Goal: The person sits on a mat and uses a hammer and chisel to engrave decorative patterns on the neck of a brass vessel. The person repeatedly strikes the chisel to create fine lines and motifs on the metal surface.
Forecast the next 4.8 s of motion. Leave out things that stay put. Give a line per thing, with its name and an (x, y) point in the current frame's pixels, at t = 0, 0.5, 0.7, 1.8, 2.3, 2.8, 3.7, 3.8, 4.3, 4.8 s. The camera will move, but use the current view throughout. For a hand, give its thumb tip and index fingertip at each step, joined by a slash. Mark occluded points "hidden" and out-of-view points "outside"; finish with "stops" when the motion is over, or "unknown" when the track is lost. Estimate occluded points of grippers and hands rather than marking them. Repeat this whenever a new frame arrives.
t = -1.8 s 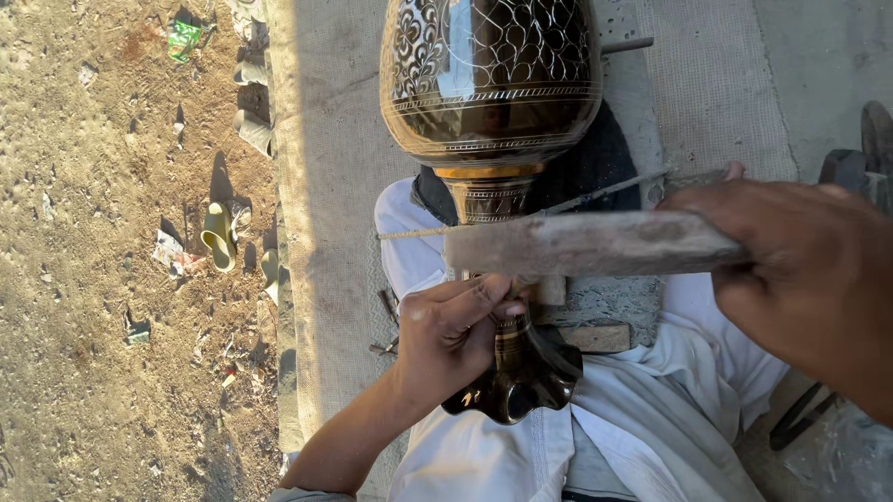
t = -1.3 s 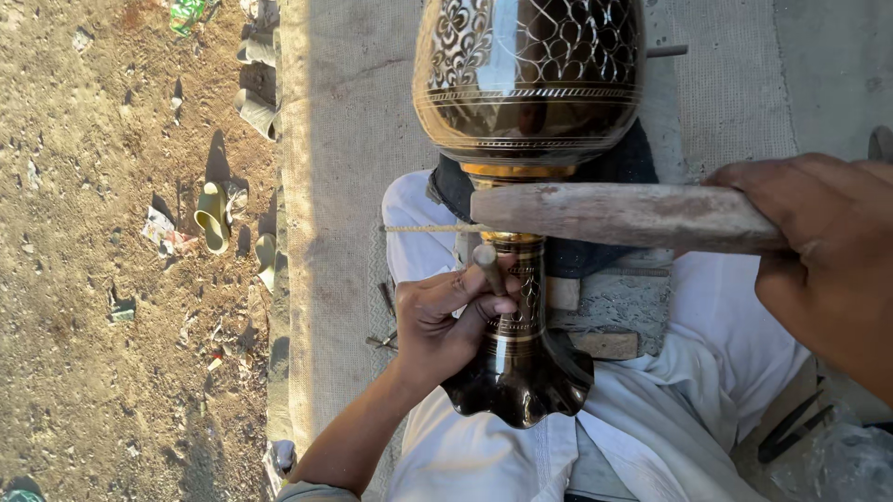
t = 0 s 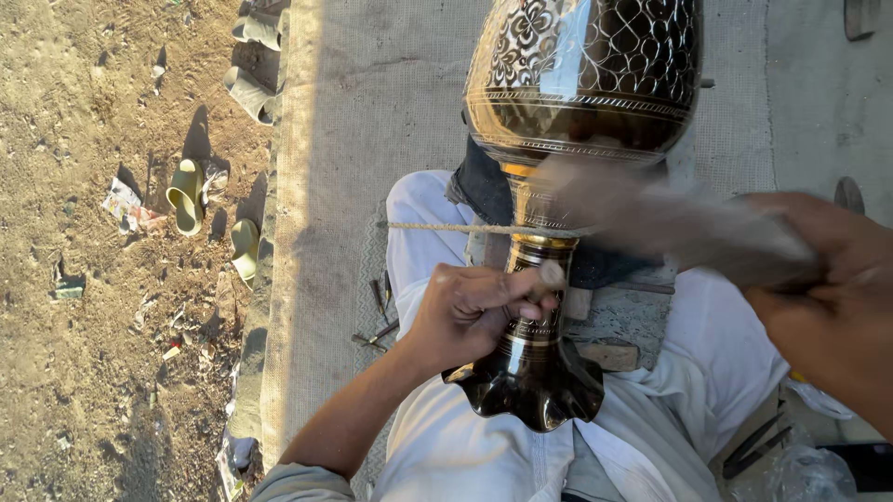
wooden mallet stick: (691, 227) (686, 194) (679, 167) (738, 396) (722, 309) (691, 196) (771, 296) (665, 308) (660, 369) (690, 331)
light brown chisel: (546, 282) (524, 231) (523, 230) (619, 319) (575, 241) (526, 235) (596, 274) (594, 288) (589, 327) (611, 298)
left hand: (516, 302)/(548, 275) (535, 267)/(530, 216) (536, 263)/(525, 214) (541, 301)/(585, 313) (555, 281)/(591, 259) (536, 271)/(533, 219) (536, 282)/(591, 260) (534, 295)/(579, 290) (518, 306)/(567, 323) (541, 306)/(605, 292)
right hand: (725, 263)/(709, 227) (801, 251)/(762, 190) (769, 217)/(740, 142) (708, 354)/(738, 352) (698, 343)/(717, 334) (749, 243)/(779, 183) (698, 322)/(724, 297) (694, 340)/(722, 318) (678, 358)/(692, 359) (659, 348)/(687, 337)

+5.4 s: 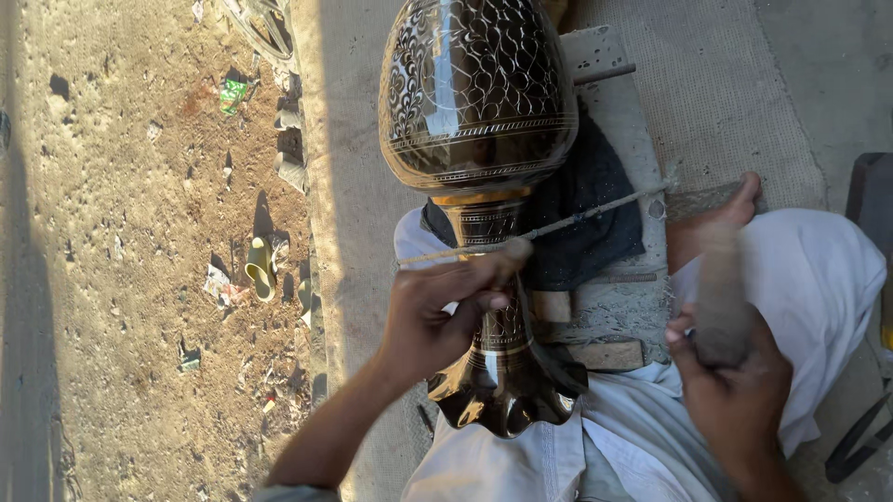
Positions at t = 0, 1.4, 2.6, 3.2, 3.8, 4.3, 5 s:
wooden mallet stick: (721, 300) (746, 302) (675, 335) (621, 269) (607, 246) (607, 242) (709, 264)
light brown chisel: (505, 261) (556, 285) (589, 325) (489, 285) (514, 290) (524, 288) (443, 288)
left hand: (504, 298)/(519, 255) (504, 308)/(542, 298) (525, 329)/(586, 313) (498, 308)/(495, 273) (496, 310)/(510, 264) (507, 312)/(521, 269) (454, 313)/(457, 304)
right hand: (671, 331)/(697, 311) (690, 316)/(707, 294) (660, 333)/(672, 326) (688, 305)/(683, 262) (698, 260)/(670, 215) (683, 284)/(671, 235) (727, 315)/(732, 289)

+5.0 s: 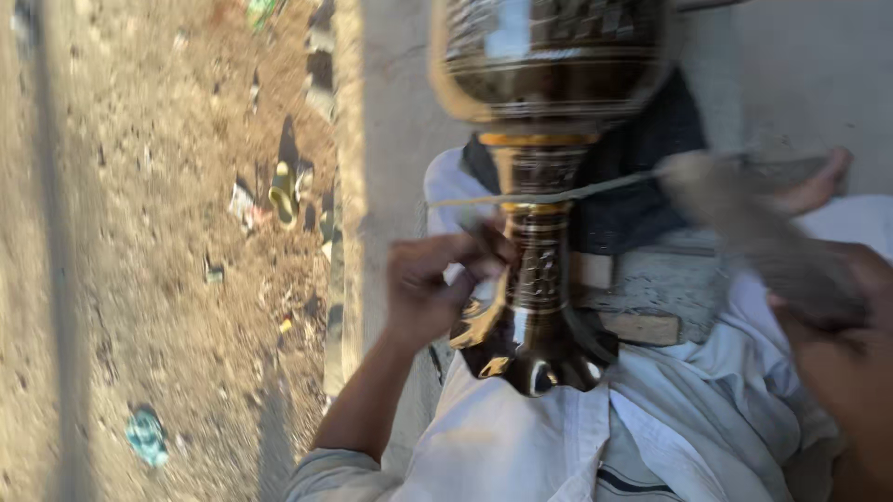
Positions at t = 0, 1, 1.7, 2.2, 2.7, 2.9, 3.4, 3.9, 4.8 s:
wooden mallet stick: (774, 244) (869, 250) (858, 227) (876, 227) (879, 235) outside (735, 204) (715, 241) (703, 285)
light brown chisel: (483, 237) hidden hidden (419, 313) stops
dark metal chisel: hidden (436, 301) (400, 251) (501, 202) (529, 232) (548, 238) (590, 257) (591, 260) (588, 269)
left hand: (487, 265)/(494, 256) (426, 299)/(412, 298) (402, 259)/(413, 246) (514, 252)/(509, 192) (545, 268)/(533, 204) (555, 271)/(553, 204) (542, 286)/(615, 236) (538, 283)/(599, 242) (554, 295)/(603, 251)
right hand: (782, 302)/(795, 274) (810, 263)/(821, 255) (791, 250)/(802, 239) (804, 271)/(821, 245) (775, 309)/(803, 270) (755, 304)/(803, 248) (749, 271)/(793, 226) (741, 302)/(754, 258) (745, 330)/(773, 289)

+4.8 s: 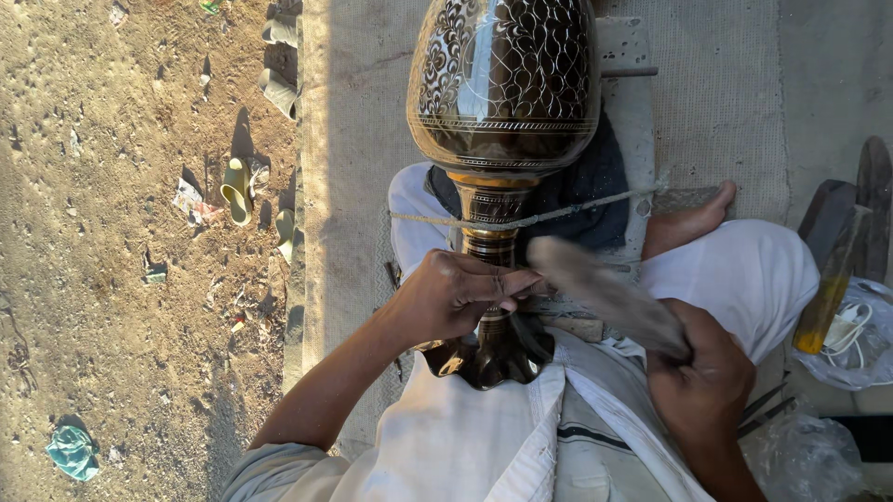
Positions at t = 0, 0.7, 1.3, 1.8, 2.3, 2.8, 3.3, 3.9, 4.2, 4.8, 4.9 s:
wooden mallet stick: (617, 300) (702, 279) (707, 266) (764, 264) (746, 252) (614, 300) (648, 294) (725, 208) (604, 222) (623, 176) (556, 251)
dark metal chisel: (527, 289) (535, 284) (537, 283) (537, 284) (540, 283) (529, 283) (479, 239) (492, 267) (500, 271) stops
left hand: (500, 308)/(538, 275) (494, 303)/(540, 270) (489, 296)/(540, 269) (495, 301)/(536, 272) (493, 299)/(541, 267) (488, 300)/(542, 270) (483, 264)/(490, 225) (487, 284)/(493, 254) stops
right hand: (646, 336)/(665, 304) (650, 323)/(663, 295) (627, 302)/(651, 284) (628, 298)/(652, 275) (623, 305)/(637, 289) (641, 340)/(661, 306) (655, 345)/(677, 321) (635, 308)/(681, 262) (671, 257)/(668, 207) (630, 247)/(622, 218) (639, 251)/(621, 223)

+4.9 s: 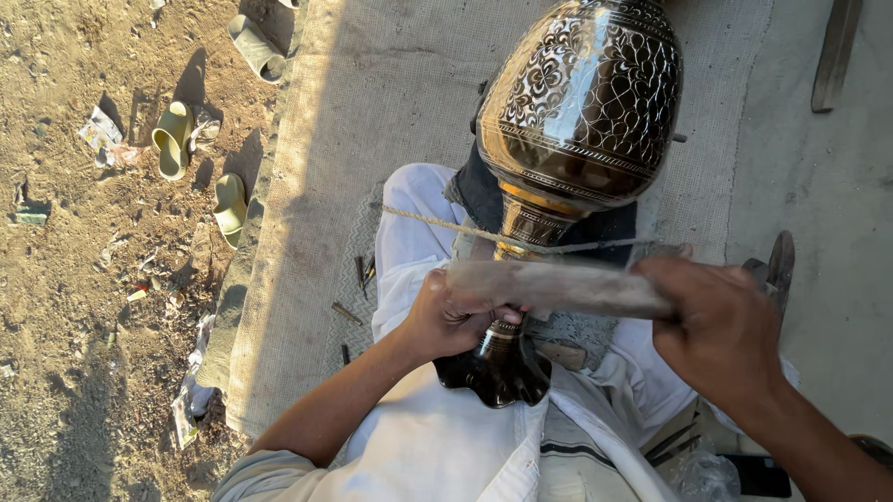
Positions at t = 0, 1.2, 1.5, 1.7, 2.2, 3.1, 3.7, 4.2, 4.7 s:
wooden mallet stick: (575, 289) (606, 272) (653, 235) (572, 273) (585, 246) (665, 218) (573, 285) (659, 280) (601, 296)
dark metal chisel: (526, 293) (532, 292) (533, 286) (535, 286) (539, 285) (531, 285) (506, 299) (556, 302) (556, 307)
left hand: (502, 306)/(529, 285) (507, 312)/(534, 293) (508, 305)/(532, 278) (502, 300)/(529, 287) (504, 306)/(539, 275) (502, 301)/(531, 277) (489, 307)/(507, 295) (500, 316)/(572, 286) (493, 315)/(575, 294)
right hand: (651, 304)/(645, 276) (642, 302)/(646, 273) (652, 279)/(659, 245) (634, 278)/(631, 253) (677, 276)/(652, 248) (626, 277)/(633, 254) (648, 346)/(647, 313) (595, 348)/(629, 317) (629, 349)/(659, 302)

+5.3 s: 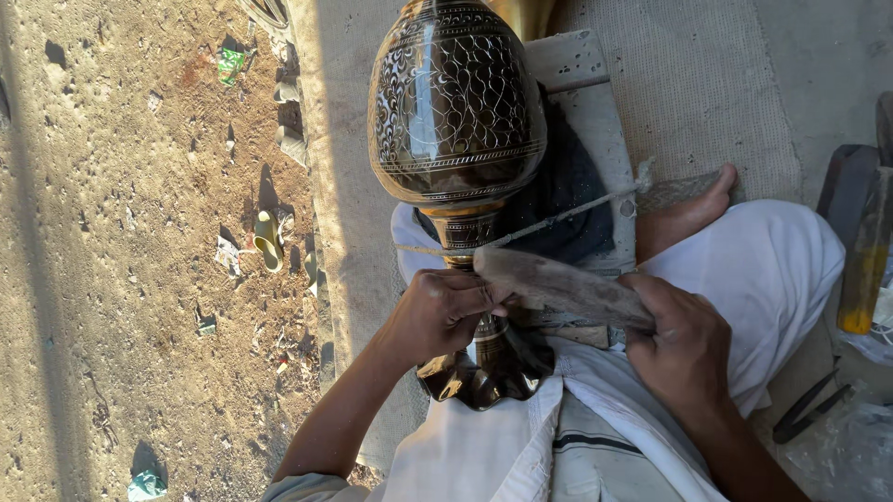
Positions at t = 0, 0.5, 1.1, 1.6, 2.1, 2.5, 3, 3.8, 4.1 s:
wooden mallet stick: (572, 290) (593, 273) (622, 257) (584, 278) (581, 248) (680, 173) (730, 131) (568, 252) (620, 228)
dark metal chisel: (511, 298) (524, 288) (524, 286) (518, 286) (502, 275) stops
left hand: (472, 311)/(522, 272) (471, 312)/(517, 283) (477, 306)/(517, 281) (475, 303)/(519, 281) (484, 298)/(502, 259) (488, 297)/(499, 257) (481, 297)/(498, 258) (471, 299)/(498, 257) (474, 301)/(500, 257)
right hand: (626, 317)/(630, 284) (628, 302)/(639, 276) (617, 307)/(619, 279) (629, 317)/(641, 286) (646, 281)/(641, 235) (634, 260)/(620, 218) (604, 254)/(612, 231) (619, 292)/(620, 247) (631, 302)/(627, 254)

